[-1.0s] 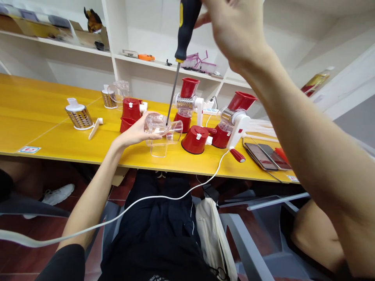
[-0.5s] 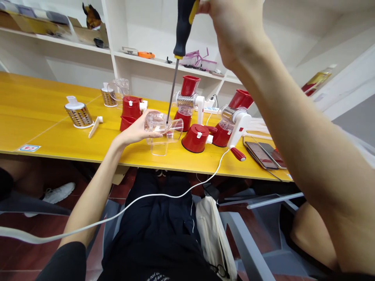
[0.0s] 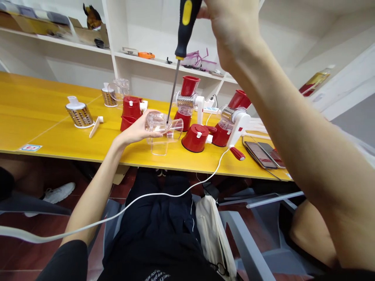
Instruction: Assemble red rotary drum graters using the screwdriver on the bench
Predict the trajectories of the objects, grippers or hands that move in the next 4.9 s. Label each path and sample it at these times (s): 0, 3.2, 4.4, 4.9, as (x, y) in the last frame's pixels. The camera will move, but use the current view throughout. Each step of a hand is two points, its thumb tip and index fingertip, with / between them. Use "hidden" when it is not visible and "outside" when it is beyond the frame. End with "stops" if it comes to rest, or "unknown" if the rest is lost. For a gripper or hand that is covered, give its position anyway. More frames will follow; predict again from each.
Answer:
clear plastic grater housing: (162, 131) (163, 130) (169, 126) (169, 126)
left hand: (163, 137)/(161, 116) (164, 137)/(162, 117) (173, 131)/(156, 110) (174, 132)/(158, 109)

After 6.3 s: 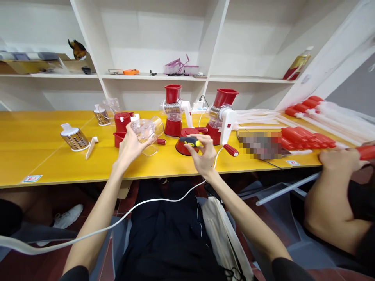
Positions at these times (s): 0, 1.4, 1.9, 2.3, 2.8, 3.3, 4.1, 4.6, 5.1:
black and yellow screwdriver: (185, 140) (167, 145) stops
clear plastic grater housing: (149, 133) (148, 136) (148, 136) (141, 136) (134, 126) (143, 145) stops
red food pusher cup: (120, 140) (120, 140) (117, 124) (112, 124) (98, 122) (117, 124) (139, 116) stops
left hand: (155, 139)/(136, 123) (125, 131)/(108, 121) (116, 122)/(106, 121) (110, 117)/(102, 118) (88, 123)/(88, 117) (111, 120)/(113, 122) (152, 117)/(136, 110) (149, 124)/(136, 103) (140, 125)/(148, 107)
right hand: (186, 145)/(193, 139) (168, 153)/(168, 142) (137, 137)/(135, 120) (138, 135)/(138, 121) (132, 139)/(146, 135) (136, 162)/(148, 139) (137, 161)/(149, 136) stops

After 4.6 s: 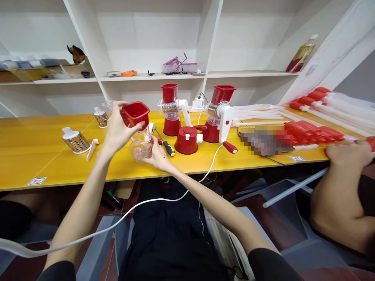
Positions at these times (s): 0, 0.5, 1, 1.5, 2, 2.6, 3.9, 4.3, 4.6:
clear plastic grater housing: (142, 145) (141, 145) (140, 144) (141, 148) (142, 150) (140, 150) (170, 130) (169, 130) (166, 129)
red food pusher cup: (136, 116) (136, 116) (136, 115) (138, 129) (135, 133) (133, 133) (169, 104) (165, 108) (163, 108)
red suction base: (187, 140) (187, 140) (187, 140) (187, 140) (187, 140) (187, 142) (168, 153) stops
left hand: (145, 125)/(131, 105) (136, 126)/(143, 108) (145, 125)/(145, 108) (137, 133)/(143, 116) (148, 131)/(139, 128) (146, 139)/(134, 132) (182, 110)/(165, 106) (177, 110)/(165, 101) (170, 147)/(153, 135)
right hand: (137, 160)/(150, 136) (137, 161)/(149, 136) (137, 161)/(149, 135) (138, 161)/(149, 135) (151, 153)/(155, 135) (182, 147)/(191, 125) (169, 125)/(168, 96) (161, 123)/(158, 99) (160, 124)/(162, 99)

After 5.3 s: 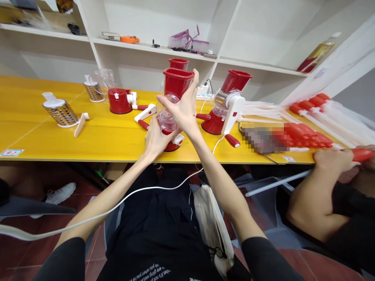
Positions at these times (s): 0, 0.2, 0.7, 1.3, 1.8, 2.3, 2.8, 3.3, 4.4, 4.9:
clear plastic grater housing: (169, 114) (168, 113) (168, 112) (181, 109) (183, 109) (179, 110) (188, 108) (193, 108) (194, 110) (202, 106)
red food pusher cup: (177, 83) (177, 82) (179, 85) (188, 82) (189, 83) (185, 84) (190, 85) (189, 86) (190, 87) (193, 84)
red suction base: (169, 140) (169, 140) (170, 139) (177, 136) (176, 135) (176, 134) (184, 134) (186, 134) (190, 134) (199, 133)
steel grating drum with white ends: (60, 112) (60, 112) (60, 112) (60, 112) (60, 112) (60, 112) (60, 112) (60, 112) (55, 103) (134, 95)
white crank handle with red grip: (145, 114) (145, 114) (145, 114) (145, 114) (145, 114) (145, 114) (149, 110) (151, 111) (164, 108) (164, 108)
left hand: (180, 130)/(163, 113) (179, 129)/(165, 113) (176, 130)/(165, 111) (177, 135)/(171, 121) (159, 128)/(163, 126) (143, 127)/(144, 119) (143, 121)/(139, 114) (135, 117)/(135, 115) (65, 96)/(27, 80) (127, 90)/(102, 72)
right hand: (154, 96)/(183, 69) (160, 94)/(192, 70) (163, 97)/(192, 72) (185, 97)/(205, 69) (172, 119)/(196, 100) (178, 123)/(184, 103) (190, 121)/(188, 103) (176, 135)/(187, 113) (178, 136)/(186, 113) (187, 130)/(197, 107)

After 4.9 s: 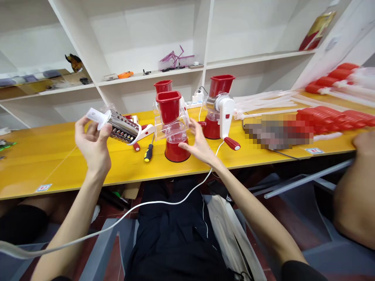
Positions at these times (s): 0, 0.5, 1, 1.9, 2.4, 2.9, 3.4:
steel grating drum with white ends: (119, 127) (156, 155) (152, 134) (143, 123) (150, 124) (164, 127) (162, 130)
left hand: (114, 124)/(95, 115) (168, 161)/(171, 141) (144, 140)/(137, 121) (138, 120)/(137, 122) (142, 119)/(147, 120) (151, 120)/(157, 124) (146, 120)/(151, 123)
right hand: (177, 144)/(187, 119) (163, 154)/(166, 144) (187, 128)/(185, 129) (181, 131)/(186, 114) (183, 132)/(185, 117) (181, 134)/(184, 118) (183, 131)/(182, 120)

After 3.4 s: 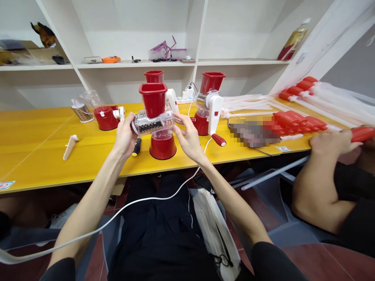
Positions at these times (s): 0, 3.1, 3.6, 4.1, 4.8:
clear plastic grater housing: (156, 123) (151, 130) (152, 128) (155, 124) (156, 122)
red suction base: (163, 146) (145, 151) (145, 152) (145, 149) (153, 146)
steel grating drum with white ends: (151, 124) (162, 126) (162, 125) (163, 120) (159, 120)
white crank handle with red grip: hidden hidden (108, 118) (122, 122) (179, 137)
left hand: (133, 112)/(139, 116) (161, 123)/(159, 129) (162, 123)/(161, 127) (162, 121)/(165, 122) (154, 119)/(157, 120)

